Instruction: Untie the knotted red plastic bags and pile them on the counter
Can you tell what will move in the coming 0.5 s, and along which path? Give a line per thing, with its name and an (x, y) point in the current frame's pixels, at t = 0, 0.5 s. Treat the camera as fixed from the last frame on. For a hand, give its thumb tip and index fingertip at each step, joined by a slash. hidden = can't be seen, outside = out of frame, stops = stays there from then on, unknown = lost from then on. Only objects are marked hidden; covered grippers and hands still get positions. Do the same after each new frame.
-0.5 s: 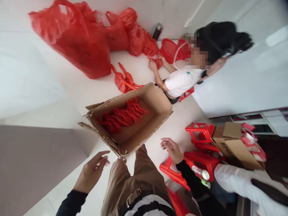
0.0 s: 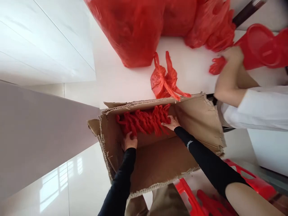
left hand: (136, 133)/(133, 131) (147, 120)/(134, 121)
right hand: (162, 124)/(167, 117) (154, 119)/(158, 112)

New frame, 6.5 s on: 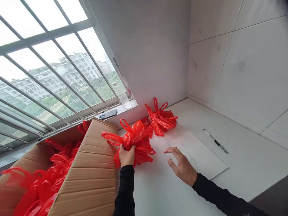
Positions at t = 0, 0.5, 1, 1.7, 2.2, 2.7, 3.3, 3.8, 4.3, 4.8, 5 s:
knotted red plastic bag: (128, 150) (127, 153) (128, 160) (154, 171) (151, 166) (150, 172) (150, 179) (136, 189) (144, 176) (155, 181) (154, 180)
knotted red plastic bag: (140, 141) (138, 142) (138, 142) (138, 142) (138, 142) (138, 142) (138, 142) (135, 141) (144, 133) (154, 124) (154, 124)
knotted red plastic bag: (146, 125) (146, 125) (146, 125) (146, 125) (146, 125) (146, 125) (146, 125) (146, 125) (154, 125) (166, 124) (166, 124)
left hand: (135, 144)/(131, 143) (133, 158)/(121, 158) (132, 162)/(128, 163) (159, 181)/(159, 175) (135, 182)/(132, 174) (137, 169)/(135, 160) (144, 168)/(142, 161) (126, 172)/(136, 172) (133, 166)/(136, 160) (151, 166)/(147, 159) (146, 162)/(147, 157)
right hand: (170, 159)/(164, 154) (165, 171)/(162, 174) (164, 172)/(163, 177) (162, 171)/(159, 164) (159, 159)/(157, 158) (155, 151)/(150, 151) (150, 162)/(148, 159) (125, 157)/(124, 151) unknown

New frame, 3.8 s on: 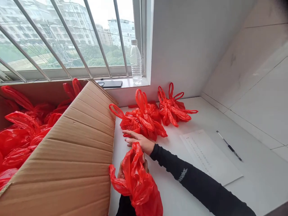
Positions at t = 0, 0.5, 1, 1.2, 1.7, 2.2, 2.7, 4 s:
knotted red plastic bag: (140, 183) (151, 168) (166, 176) (164, 174) (165, 175) (165, 177) (166, 180) (165, 174)
knotted red plastic bag: (139, 123) (154, 116) (169, 108) stops
knotted red plastic bag: (152, 117) (167, 115) (189, 112) stops
left hand: (127, 158)/(139, 161) (139, 153)/(141, 146) (161, 157)/(155, 147) (155, 151)/(154, 145) (159, 153)/(154, 144) (161, 156)/(156, 145) (161, 156)/(157, 146) (158, 152)/(158, 150)

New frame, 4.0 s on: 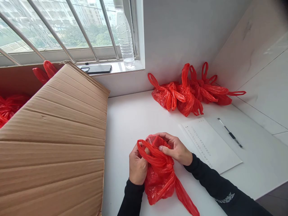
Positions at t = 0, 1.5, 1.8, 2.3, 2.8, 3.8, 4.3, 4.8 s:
knotted red plastic bag: (159, 169) (154, 160) (157, 158) (164, 151) (161, 153) (161, 148) (155, 151) (157, 146)
left hand: (152, 146)/(152, 143) (141, 145)/(139, 138) (150, 153)/(141, 134) (156, 150)/(149, 135) (153, 149)/(144, 133) (149, 146)/(152, 140) (148, 146)/(150, 141) (157, 154)/(154, 138)
right hand: (160, 148)/(155, 138) (164, 144)/(160, 137) (160, 144)/(156, 134) (166, 136)/(163, 128) (162, 141)/(160, 128) (166, 138)/(164, 127) (162, 148)/(156, 133) (161, 146)/(159, 133)

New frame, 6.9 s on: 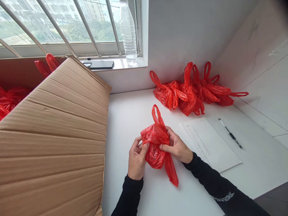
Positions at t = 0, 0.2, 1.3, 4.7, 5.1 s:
knotted red plastic bag: (156, 145) (158, 138) (157, 140) outside hidden
left hand: (151, 143)/(148, 136) (161, 151)/(150, 131) (163, 151)/(160, 146) outside unknown
right hand: (160, 145)/(158, 129) (163, 138)/(163, 126) (163, 142)/(161, 123) (163, 143)/(159, 141) (164, 125)/(160, 122)

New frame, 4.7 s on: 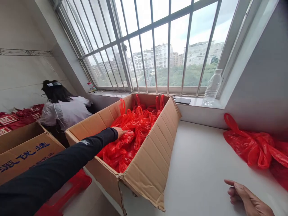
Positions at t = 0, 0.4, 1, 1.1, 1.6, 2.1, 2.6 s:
knotted red plastic bag: (245, 146) (245, 146) (244, 136) (237, 140) (221, 171) (228, 182) (230, 186)
right hand: (233, 184)/(226, 180) (241, 165)/(233, 159) (230, 141)/(230, 142) (232, 146)/(227, 146) (245, 163)/(238, 157) (233, 169)/(230, 163) (236, 168)/(233, 170)

